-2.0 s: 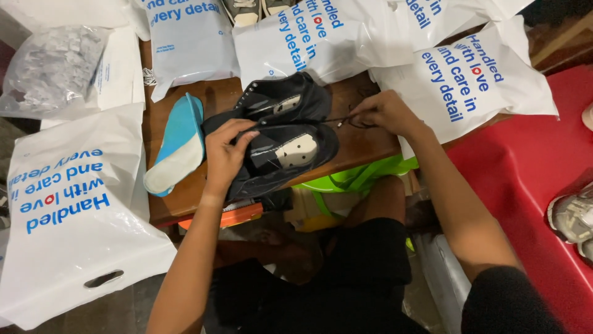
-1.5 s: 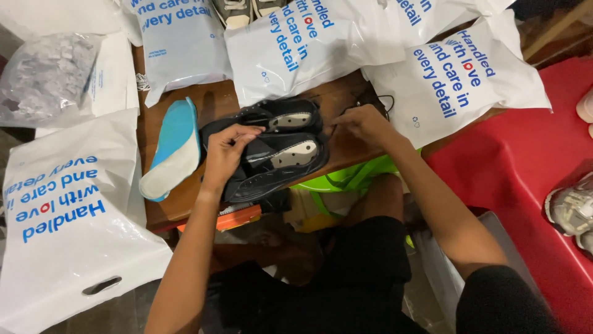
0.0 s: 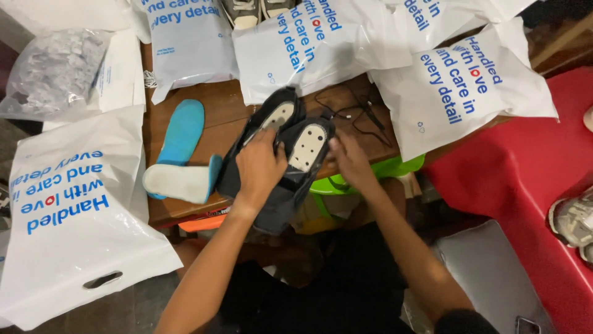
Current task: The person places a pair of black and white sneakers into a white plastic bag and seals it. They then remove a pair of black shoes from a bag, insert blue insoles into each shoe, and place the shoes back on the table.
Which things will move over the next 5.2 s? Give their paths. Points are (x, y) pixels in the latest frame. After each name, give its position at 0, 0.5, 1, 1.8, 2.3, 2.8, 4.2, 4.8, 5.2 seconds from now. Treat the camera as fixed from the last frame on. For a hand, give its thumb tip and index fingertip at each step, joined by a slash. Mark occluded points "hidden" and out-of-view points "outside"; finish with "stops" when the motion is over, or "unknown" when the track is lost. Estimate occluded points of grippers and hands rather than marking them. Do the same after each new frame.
black shoe: (264, 130) (237, 150) (233, 161) (217, 155) (192, 163) (192, 163) (227, 187) (232, 176) (239, 174)
black shoe: (295, 172) (289, 149) (286, 151) (287, 157) stops
blue and white insole: (183, 181) (183, 181) (183, 181) (183, 181) (177, 202) (186, 166) (229, 115) (242, 118) (237, 122)
left hand: (280, 141)/(276, 146) (267, 123)/(264, 129) (248, 101)/(250, 110) (164, 97)/(180, 101) (127, 96)/(143, 100) (180, 159)/(212, 179) (229, 155)/(230, 140) (242, 160)/(249, 153) (242, 119)/(234, 111)
right hand: (330, 141)/(329, 129) (300, 106)/(297, 96) (280, 211)/(322, 163) (244, 206)/(227, 189) (206, 213)/(198, 199) (242, 196)/(237, 200) (237, 80)/(228, 74) (249, 96)/(242, 89) (241, 88)/(239, 83)

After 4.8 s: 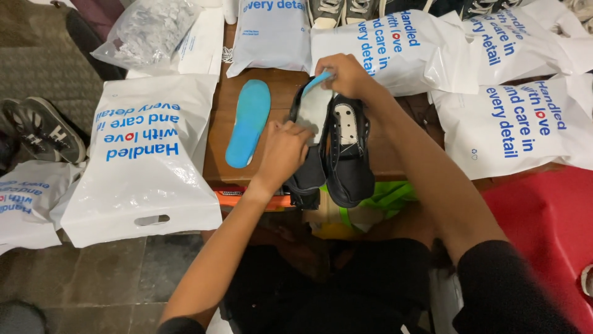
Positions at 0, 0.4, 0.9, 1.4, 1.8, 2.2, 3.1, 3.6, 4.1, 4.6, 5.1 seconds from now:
black shoe: (309, 148) (305, 152) (304, 150) (303, 147) (301, 149) (299, 147) (298, 142) (306, 146) stops
blue and white insole: (315, 104) (313, 106) (310, 106) (308, 111) (306, 115) (306, 118) (305, 122) (309, 117) (308, 117) (307, 123) (307, 130)
left hand: (301, 143)/(309, 138) (308, 107)/(300, 99) (294, 120)/(293, 115) (287, 118)/(293, 100) (288, 120)/(286, 129) (287, 121)/(284, 123) (288, 118)/(289, 112) (284, 111)/(289, 118) (289, 113)/(293, 116) (290, 118)/(296, 111) (294, 116)/(298, 99)
right hand: (321, 87)/(317, 79) (319, 78)/(319, 73) (315, 89)/(309, 81) (326, 79)/(307, 85) (310, 97)/(300, 105) (303, 105)/(297, 95) (318, 118)/(316, 120) (320, 116)/(317, 116) (318, 134)/(312, 125) (316, 106)/(310, 102) (314, 130)/(313, 119)

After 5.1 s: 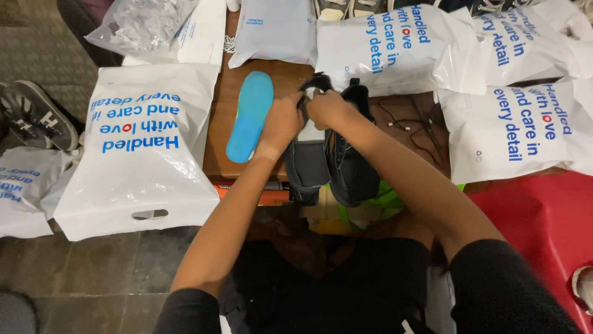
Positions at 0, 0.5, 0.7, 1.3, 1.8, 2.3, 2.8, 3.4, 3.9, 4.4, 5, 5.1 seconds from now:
black shoe: (308, 144) (303, 141) (303, 134) (302, 140) (314, 124) stops
blue and white insole: (311, 125) (300, 119) (308, 95) stops
blue and white insole: (249, 116) (249, 116) (249, 116) (249, 116) (254, 104) (270, 83) (339, 70) (420, 75) (362, 108) (353, 103) stops
left hand: (299, 110)/(303, 93) (284, 114)/(280, 103) (290, 111)/(281, 99) (278, 117)/(277, 104) (262, 127)/(251, 109) (277, 98)/(242, 60) (345, 93)/(341, 71) (342, 135)/(344, 113) (339, 134)/(341, 114) (337, 133)/(341, 122) (332, 132)/(335, 119) (331, 132)/(335, 120)
right hand: (318, 125)/(317, 114) (297, 128)/(298, 103) (311, 203)/(297, 151) (301, 105)/(306, 104) (356, 97)/(353, 90) (389, 117)/(394, 99) (359, 114)/(360, 102) (457, 36)/(439, 25) (365, 65)/(348, 62) (358, 127)/(368, 87) (362, 141)/(367, 128) (359, 143)/(366, 132)

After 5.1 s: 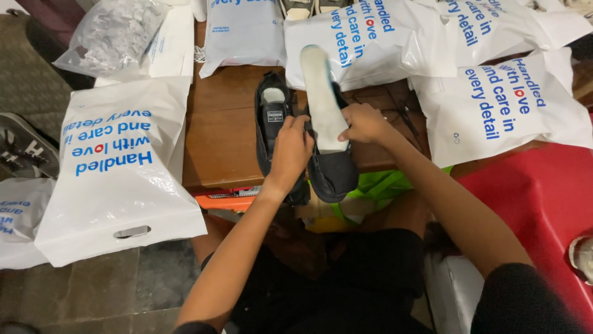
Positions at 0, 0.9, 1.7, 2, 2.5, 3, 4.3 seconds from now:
right hand: (337, 139)/(343, 128) (334, 149)/(326, 138) (342, 137)/(336, 136) (335, 145)/(332, 143) (332, 145)/(332, 141) (326, 141)/(313, 137) (318, 148)/(323, 144)

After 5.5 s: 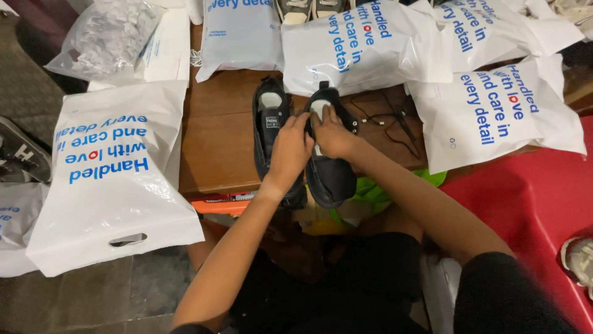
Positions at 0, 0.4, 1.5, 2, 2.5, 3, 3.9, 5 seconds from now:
black shoe: (271, 128) (271, 128) (271, 128) (271, 128) (280, 140) (260, 143) (249, 136) (249, 137)
black shoe: (331, 153) (332, 153) (329, 145) (328, 151) (324, 147) (300, 148) (295, 141) (295, 141)
blue and white insole: (321, 116) (321, 115) (291, 103) stops
black shoelace: (397, 115) (397, 115) (397, 115) (397, 115) (397, 115) (397, 115) (397, 115) (348, 119)
left hand: (306, 132)/(309, 113) (307, 136)/(307, 114) (310, 161)/(315, 144) (305, 164)/(307, 148) (262, 145)/(256, 130) (238, 148)/(233, 135) (231, 141)/(223, 128) (228, 144)/(222, 132)
right hand: (321, 144)/(317, 113) (322, 146)/(324, 118) (351, 186)/(331, 176) (328, 125)/(331, 115) (339, 158)/(343, 136) (321, 157)/(320, 140) (368, 135)/(379, 118) (365, 114)/(364, 112)

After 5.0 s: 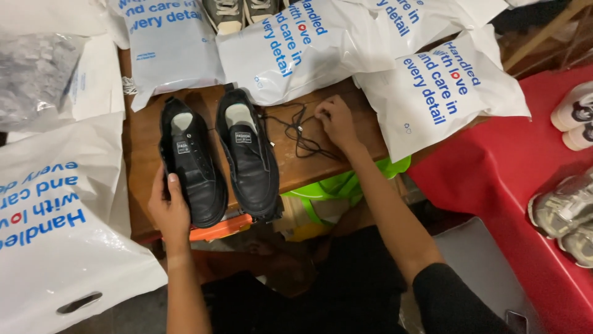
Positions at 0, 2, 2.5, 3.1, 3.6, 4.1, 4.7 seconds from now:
black shoe: (193, 162) (181, 170) stops
black shoelace: (301, 121) (296, 48) (162, 27) (154, 115) (130, 134) (223, 126) (251, 150)
left hand: (172, 173)/(164, 161) outside/(253, 13) outside/(8, 27) (136, 78)/(156, 75) (124, 128)/(129, 139) (231, 143)/(239, 148) (259, 182)/(238, 154)

